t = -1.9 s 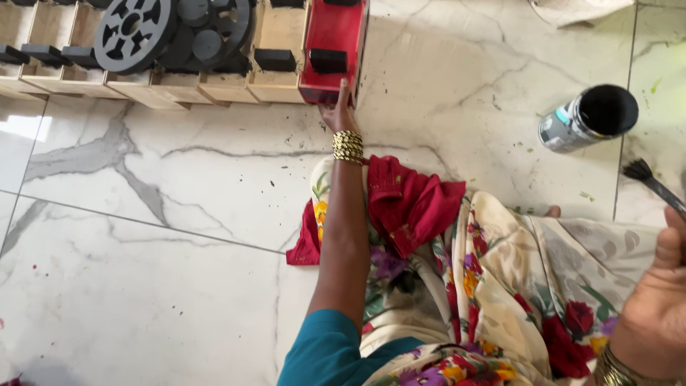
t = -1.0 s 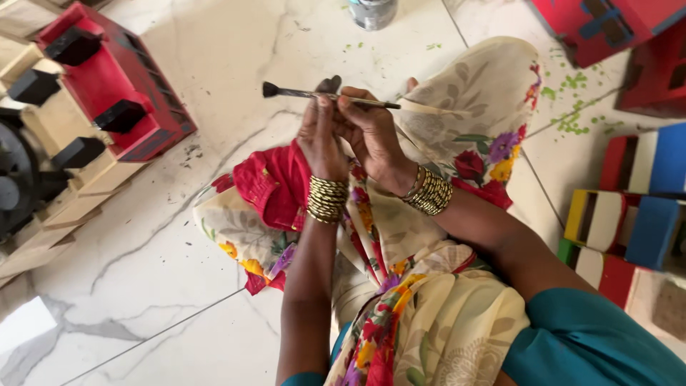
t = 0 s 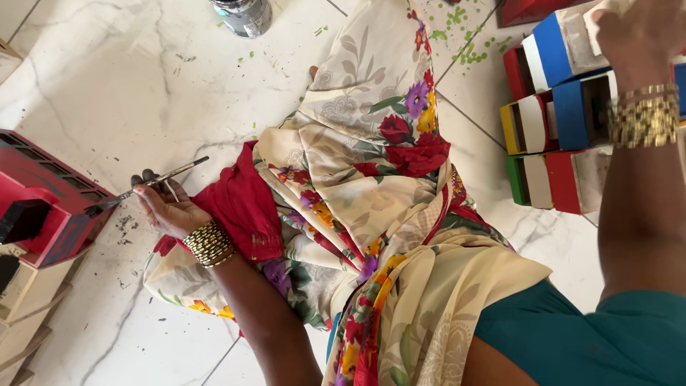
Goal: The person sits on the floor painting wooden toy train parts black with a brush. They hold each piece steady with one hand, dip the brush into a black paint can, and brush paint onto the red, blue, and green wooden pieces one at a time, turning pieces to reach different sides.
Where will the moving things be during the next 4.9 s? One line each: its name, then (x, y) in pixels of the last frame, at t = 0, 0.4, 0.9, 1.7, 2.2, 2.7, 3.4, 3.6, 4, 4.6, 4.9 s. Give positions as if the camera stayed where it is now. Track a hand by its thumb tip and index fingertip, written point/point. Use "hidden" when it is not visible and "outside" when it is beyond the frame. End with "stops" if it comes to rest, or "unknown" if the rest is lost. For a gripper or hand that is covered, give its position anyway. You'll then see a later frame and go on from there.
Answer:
paintbrush: (148, 184) (155, 179) (152, 178) (141, 173) (148, 153) (152, 166) (152, 178) (158, 166) (158, 153) (166, 134) (164, 151)
blue and green wooden toy vehicle: (584, 114) (586, 117) (446, 89) (217, 44) (190, 75) (176, 83) stops
left hand: (135, 189)/(135, 180) (137, 184)/(136, 173) (133, 180)/(133, 173) (131, 175)/(124, 166) (144, 153)/(141, 145) (138, 166)/(135, 157) (137, 182)/(135, 166) (145, 169)/(144, 156) (149, 156)/(148, 145) (159, 135)/(156, 128) (156, 156)/(151, 147)

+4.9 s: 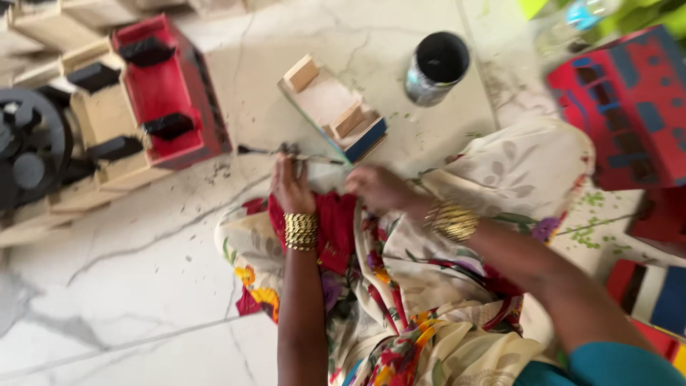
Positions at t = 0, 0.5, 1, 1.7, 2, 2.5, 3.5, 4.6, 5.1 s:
paintbrush: (290, 155) (365, 86) outside (449, 53) (498, 36) (517, 31) (523, 34) (372, 99) (367, 103)
blue and green wooden toy vehicle: (332, 110) (332, 110) (329, 95) (357, 109) (359, 108) (348, 114) (360, 104) (366, 100) (365, 101)
left hand: (283, 156)/(284, 146) (346, 91)/(357, 76) (403, 129)/(378, 89) (351, 160)/(297, 118) (343, 150)/(292, 90) (345, 160)/(286, 118) (352, 153)/(291, 105) stops
right hand: (351, 185)/(351, 181) (385, 108)/(383, 90) outside (442, 55)/(440, 53) (503, 30)/(505, 26) (528, 23)/(531, 19) (548, 26)/(547, 24) (374, 98)/(377, 93) (368, 102)/(370, 98)

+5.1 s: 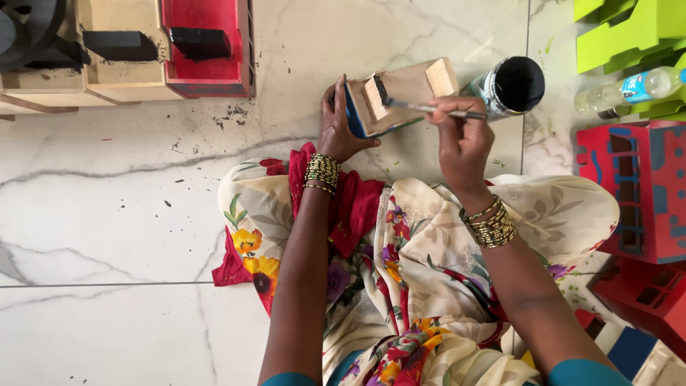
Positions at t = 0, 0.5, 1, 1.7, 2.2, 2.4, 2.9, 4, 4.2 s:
paintbrush: (435, 109) (438, 117) (424, 78) (436, 119) (441, 118) (434, 128) (408, 130) (491, 142) (580, 79)
blue and green wooden toy vehicle: (401, 98) (400, 99) (392, 101) (398, 98) (399, 95) (400, 95) (402, 96) (390, 91) (369, 89)
left hand: (379, 146)/(337, 75) (379, 146)/(338, 75) (378, 147)/(339, 74) (375, 146)/(334, 74) (378, 143)/(338, 74) (381, 142)/(338, 72) (386, 142)/(348, 75) (375, 135)/(336, 74) (359, 129)/(324, 65)
right hand: (437, 109)/(442, 105) (442, 116)/(447, 113) (430, 75)/(436, 74) (437, 119)/(441, 117) (443, 125)/(446, 123) (437, 128)/(440, 124) (406, 151)/(408, 147) (477, 140)/(482, 139) (589, 84)/(601, 85)

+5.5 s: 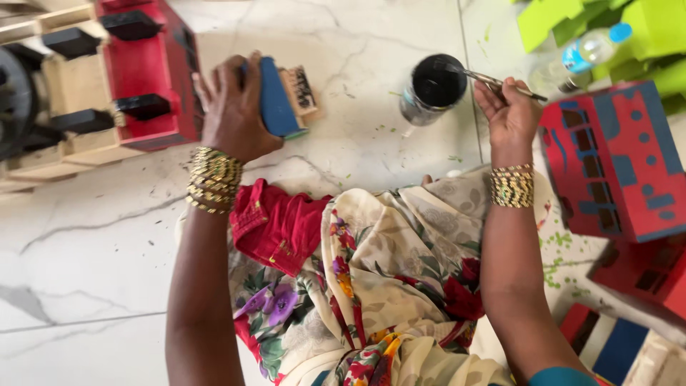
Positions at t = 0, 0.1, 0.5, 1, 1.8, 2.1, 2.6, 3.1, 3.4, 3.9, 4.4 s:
paintbrush: (495, 83) (487, 78) (386, 86) (348, 122) (332, 134) (337, 129) (357, 129) (462, 74) (449, 76) (494, 79) (372, 86)
blue and green wooden toy vehicle: (277, 99) (284, 101) (289, 96) (289, 99) (288, 108) (290, 107) (289, 106) (288, 102) (292, 101) (293, 100) (296, 104)
left hand: (279, 140)/(251, 54) (283, 141)/(255, 55) (303, 132)/(267, 50) (305, 134)/(271, 54) (305, 136)/(270, 61) (305, 138)/(273, 62) (302, 137)/(270, 61) (299, 137)/(270, 58) (301, 135)/(275, 56) (302, 132)/(276, 55) (307, 140)/(282, 59)
right hand: (507, 80)/(512, 80) (498, 76)/(506, 75) (385, 86)/(401, 79) (339, 118)/(345, 115) (327, 133)/(330, 131) (334, 133)/(336, 129) (360, 130)/(361, 129) (457, 69)/(468, 68) (438, 75)/(449, 72) (503, 71)/(514, 71) (371, 85)/(378, 82)

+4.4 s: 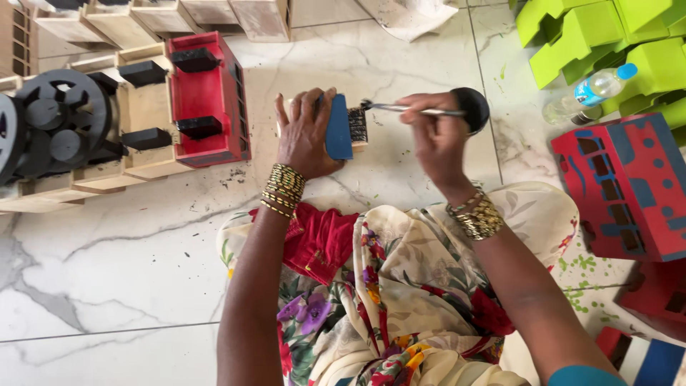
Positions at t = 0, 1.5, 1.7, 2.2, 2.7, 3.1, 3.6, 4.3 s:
paintbrush: (414, 109) (378, 154) (378, 160) (374, 161) (385, 163) (391, 158) (386, 160) (385, 143)
blue and green wooden toy vehicle: (339, 127) (333, 139) stops
left hand: (345, 160)/(330, 87) (337, 166)/(325, 100) (334, 170)/(322, 101) (335, 169)/(323, 99) stops
right hand: (413, 109)/(419, 106) (375, 158)/(377, 155) (372, 157)/(376, 154) (376, 163)/(376, 160) (380, 160)/(380, 160) (388, 162)/(387, 161) (389, 162)/(389, 161) (389, 146)/(388, 145)

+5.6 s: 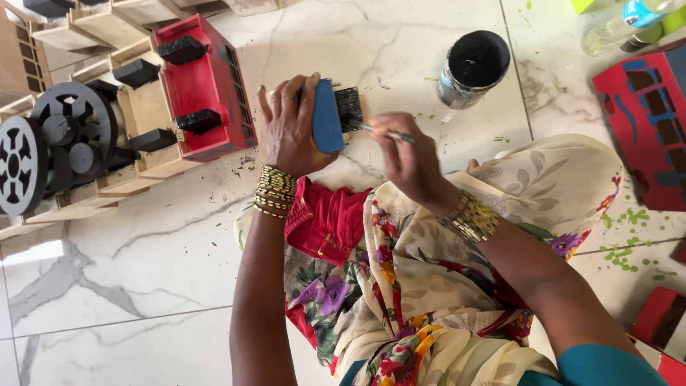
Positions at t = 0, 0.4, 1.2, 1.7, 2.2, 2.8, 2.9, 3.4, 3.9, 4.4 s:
paintbrush: (381, 131) (386, 121) (402, 88) (400, 90) (390, 134) (396, 129) (395, 131) (421, 102) (392, 114) (389, 117)
blue and green wooden toy vehicle: (328, 115) (328, 114) (330, 113) (330, 114) (331, 107) (324, 107) (327, 106) (324, 105) (311, 113) (302, 117)
left hand: (337, 144)/(313, 74) (340, 144)/(314, 73) (342, 144)/(316, 73) (342, 143)/(318, 73) (342, 140)/(314, 65) (337, 141)/(309, 66) (337, 139)/(310, 66) (334, 141)/(305, 66) (322, 146)/(283, 77) (315, 151)/(269, 82)
right hand: (381, 128)/(382, 125) (390, 119)/(389, 119) (400, 91)/(400, 92) (397, 91)/(398, 89) (385, 132)/(385, 133) (393, 133)/(393, 134) (391, 134)/(392, 135) (416, 108)/(423, 106) (395, 110)/(404, 105) (386, 117)/(395, 112)

